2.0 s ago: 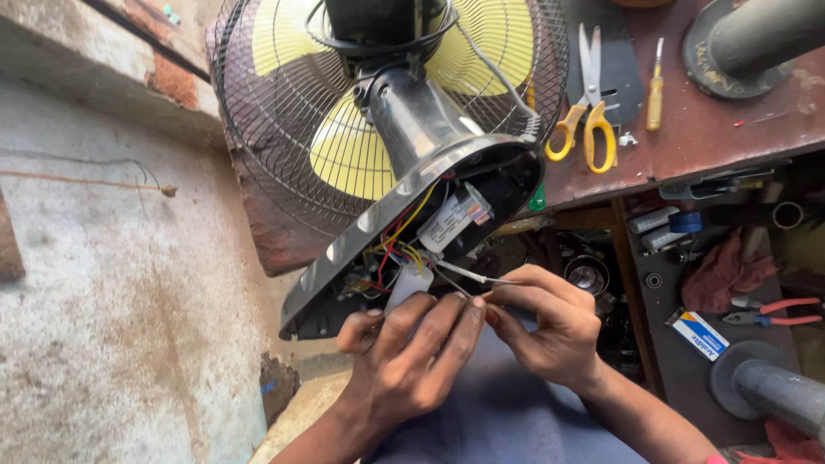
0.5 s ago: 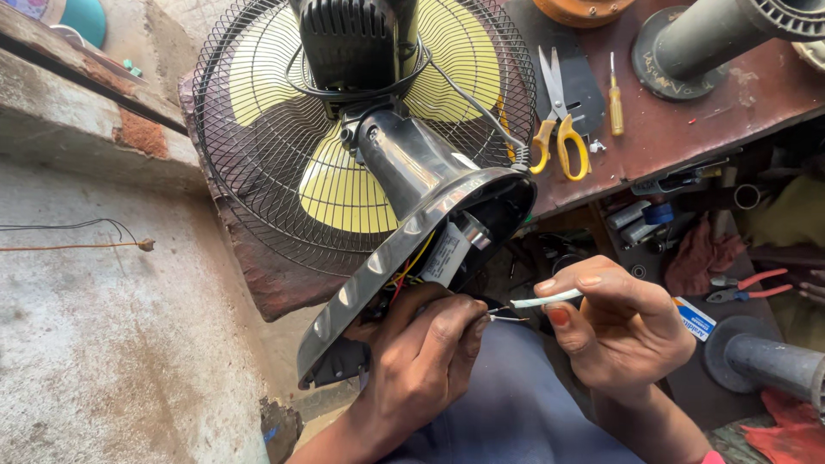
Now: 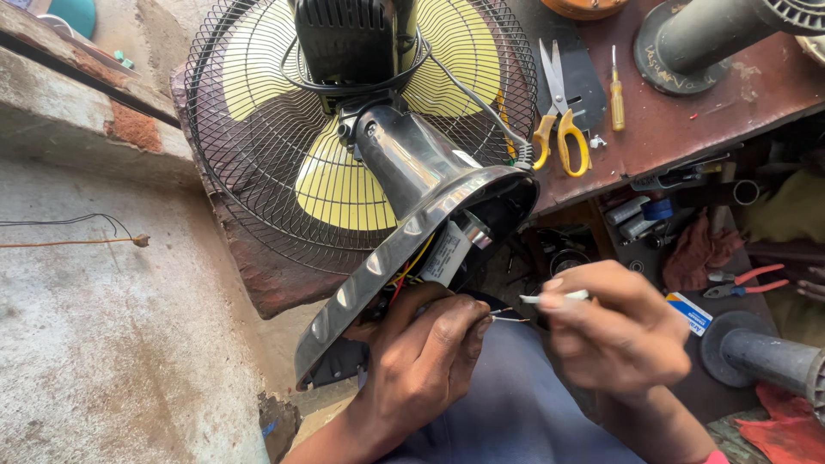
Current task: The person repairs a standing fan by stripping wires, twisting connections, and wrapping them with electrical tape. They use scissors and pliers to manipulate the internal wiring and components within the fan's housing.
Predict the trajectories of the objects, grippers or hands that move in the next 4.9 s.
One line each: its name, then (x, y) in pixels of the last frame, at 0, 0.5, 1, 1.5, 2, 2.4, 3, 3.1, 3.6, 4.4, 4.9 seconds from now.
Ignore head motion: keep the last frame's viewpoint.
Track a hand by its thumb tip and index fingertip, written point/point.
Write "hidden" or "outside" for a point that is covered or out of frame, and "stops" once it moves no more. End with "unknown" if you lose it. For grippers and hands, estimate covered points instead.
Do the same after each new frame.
short white insulating sleeve: (554, 298) (566, 301) (578, 303) (551, 299) (542, 296) (532, 296) (514, 305) (508, 304) (506, 306) (492, 297) (476, 305)
left hand: (480, 319)/(477, 302) (475, 318)/(492, 294) (472, 319)/(477, 298) (488, 312)/(487, 292) (487, 312)/(486, 291) (476, 320)/(492, 291) (464, 320)/(490, 290) (468, 315)/(483, 285) (448, 310)/(463, 288) (445, 296)/(454, 279) (475, 327)/(501, 306)
right hand: (545, 307)/(553, 289) (513, 304)/(522, 293) (581, 284)/(577, 272) (562, 302)/(588, 276) (554, 301)/(580, 277) (547, 299)/(563, 274) (511, 307)/(532, 285) (505, 304)/(527, 285) (501, 302)/(522, 291) (483, 313)/(515, 281) (523, 307)/(537, 303)

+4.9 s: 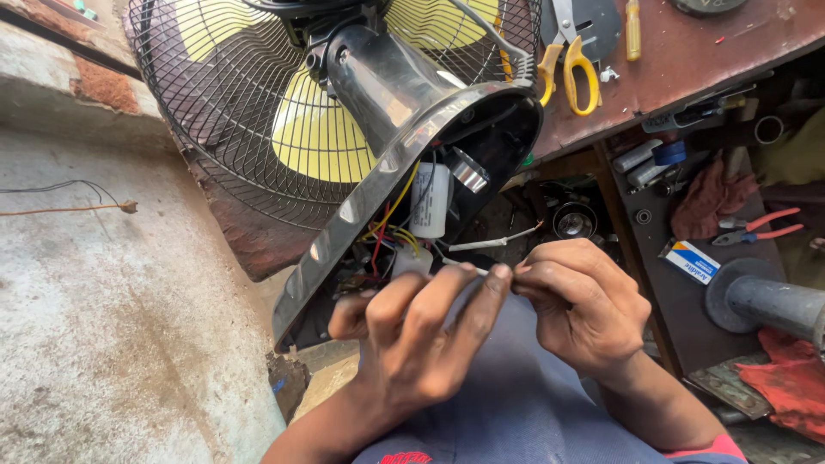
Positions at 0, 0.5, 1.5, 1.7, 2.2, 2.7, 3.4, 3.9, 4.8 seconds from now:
short white insulating sleeve: (467, 267) (445, 257) (436, 259) stops
white capacitor with yellow leads: (411, 266) (417, 262) (415, 296) (413, 282) (420, 282) (427, 309) (486, 278) (528, 222) (579, 182)
left hand: (466, 290)/(493, 266) (450, 283)/(475, 267) (446, 284)/(453, 274) (450, 272)/(435, 260) (450, 284)/(404, 265) (448, 312)/(403, 283) (430, 278)/(358, 243) (414, 248)/(363, 240) (402, 257)/(403, 224)
right hand: (518, 268)/(533, 262) (524, 273)/(536, 257) (426, 231)/(439, 145) (428, 226)/(446, 155) (442, 238)/(452, 157) (459, 268)/(447, 256) (442, 252)/(462, 213) (468, 211)/(488, 182) (500, 214)/(508, 209)

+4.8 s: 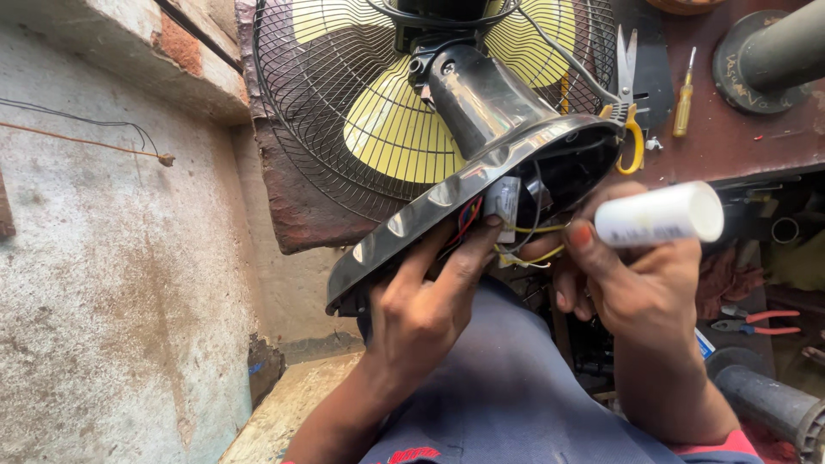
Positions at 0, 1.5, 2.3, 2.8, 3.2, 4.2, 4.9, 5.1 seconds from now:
white capacitor with yellow leads: (657, 215) (366, 393) (414, 360) (440, 343) hidden hidden hidden hidden
white labelled capacitor with grey leads: (501, 206) (506, 208) (506, 208) (499, 211) (507, 217) (509, 232) (517, 230) (519, 228)
left hand: (474, 248)/(493, 215) (450, 373)/(439, 329) (454, 289)/(450, 267) (453, 295)/(457, 271) (478, 301)/(463, 262) (477, 299)/(460, 259) (466, 295)/(457, 250) (467, 295)/(460, 247)
right hand: (576, 229)/(580, 228) (472, 262)/(466, 266) (554, 234)/(570, 210) (501, 257)/(522, 244) (502, 263)/(529, 247) (504, 278)/(528, 268) (488, 275)/(505, 272) (488, 274)/(504, 269)

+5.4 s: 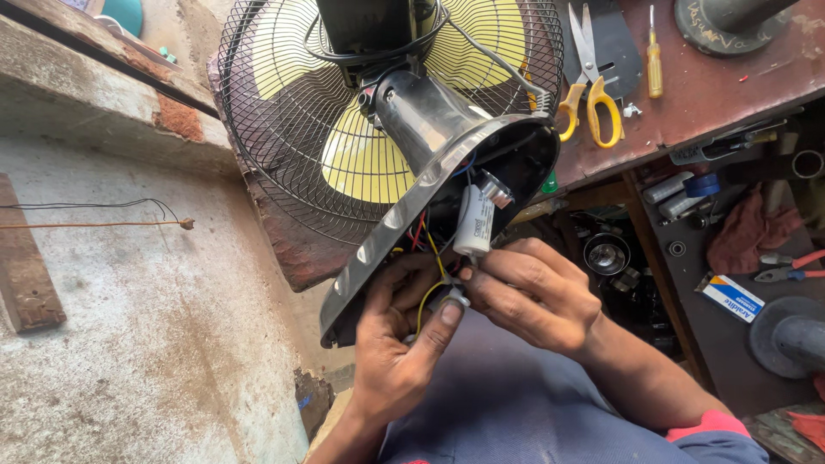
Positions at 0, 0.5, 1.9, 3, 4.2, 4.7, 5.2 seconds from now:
white labelled capacitor with grey leads: (474, 220) (475, 213) (478, 198) (496, 183) stops
left hand: (450, 310)/(432, 259) (454, 321)/(424, 255) (434, 311)/(423, 271) (511, 220)/(457, 180) (552, 249)/(496, 202) (562, 257)/(471, 191) (557, 271)/(469, 190)
right hand: (466, 277)/(471, 266) (457, 243)/(508, 216) (445, 211)/(499, 146) (523, 177)/(493, 161) (501, 193)/(488, 165) (499, 172)/(453, 148) (505, 182)/(454, 161)

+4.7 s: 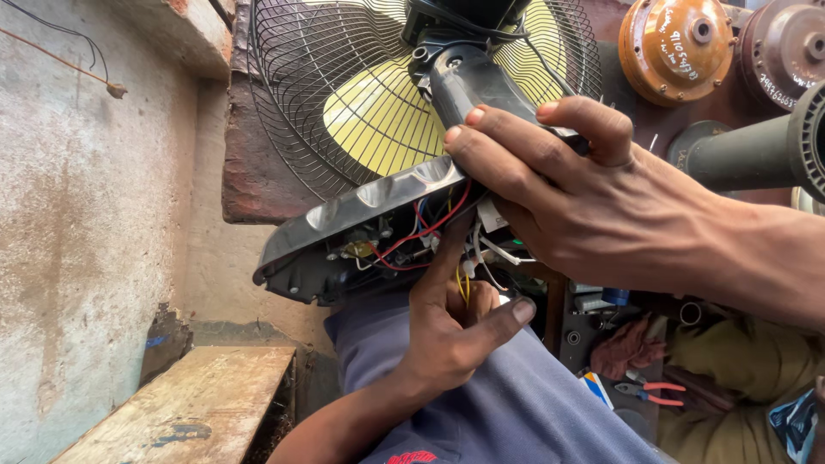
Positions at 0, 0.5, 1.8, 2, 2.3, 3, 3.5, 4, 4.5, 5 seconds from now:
white capacitor with yellow leads: hidden hidden (373, 329) (374, 334) hidden hidden hidden (457, 346) (435, 330) (433, 361)
left hand: (520, 310)/(468, 206) (508, 320)/(466, 205) (432, 325)/(425, 283) (433, 323)/(421, 283) (406, 317)/(415, 295) (415, 319)/(407, 286) (422, 317)/(425, 300) (406, 286)/(421, 260) (433, 306)/(451, 279) (376, 271)/(439, 283)
right hand: (512, 202)/(485, 157) (512, 215)/(478, 169) (474, 298)/(482, 280) (472, 293)/(457, 265) (429, 285)/(440, 262) (453, 295)/(446, 267) (427, 279)/(442, 255) (477, 279)/(474, 244) (611, 229)/(615, 225) (570, 182)/(601, 189)

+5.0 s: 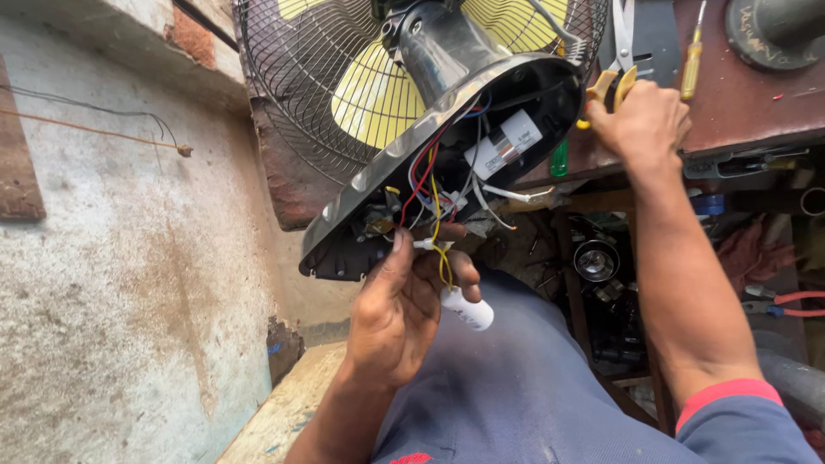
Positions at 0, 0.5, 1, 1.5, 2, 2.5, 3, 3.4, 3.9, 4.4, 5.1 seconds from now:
white capacitor with yellow leads: (468, 308) (500, 294) (420, 295) (408, 290) (397, 285) (386, 281) (447, 281) (445, 288) (443, 296) (414, 296) (371, 296)
yellow-handled scissors: (623, 64) (701, 49) (601, 273) (544, 237) (514, 236) (598, 266) (546, 282) (536, 296) (504, 275) (492, 271) (557, 272)
left hand: (392, 235)/(456, 232) (439, 255)/(468, 237) (461, 259)/(433, 227) (433, 228)/(374, 203) (428, 231)/(383, 215) (422, 242)/(393, 232) (449, 268)/(436, 249) (425, 278)/(424, 260) (434, 277)/(438, 261) (425, 274)/(432, 259) (420, 259)/(378, 223)
right hand: (591, 106)/(629, 103) (696, 97)/(683, 95) (679, 347)/(618, 287) (609, 298)/(588, 265) (574, 301)/(564, 258) (664, 318)/(620, 280) (597, 358)/(592, 303) (577, 371)/(567, 310) (515, 328)/(525, 271) (499, 325)/(519, 265) (576, 344)/(594, 290)

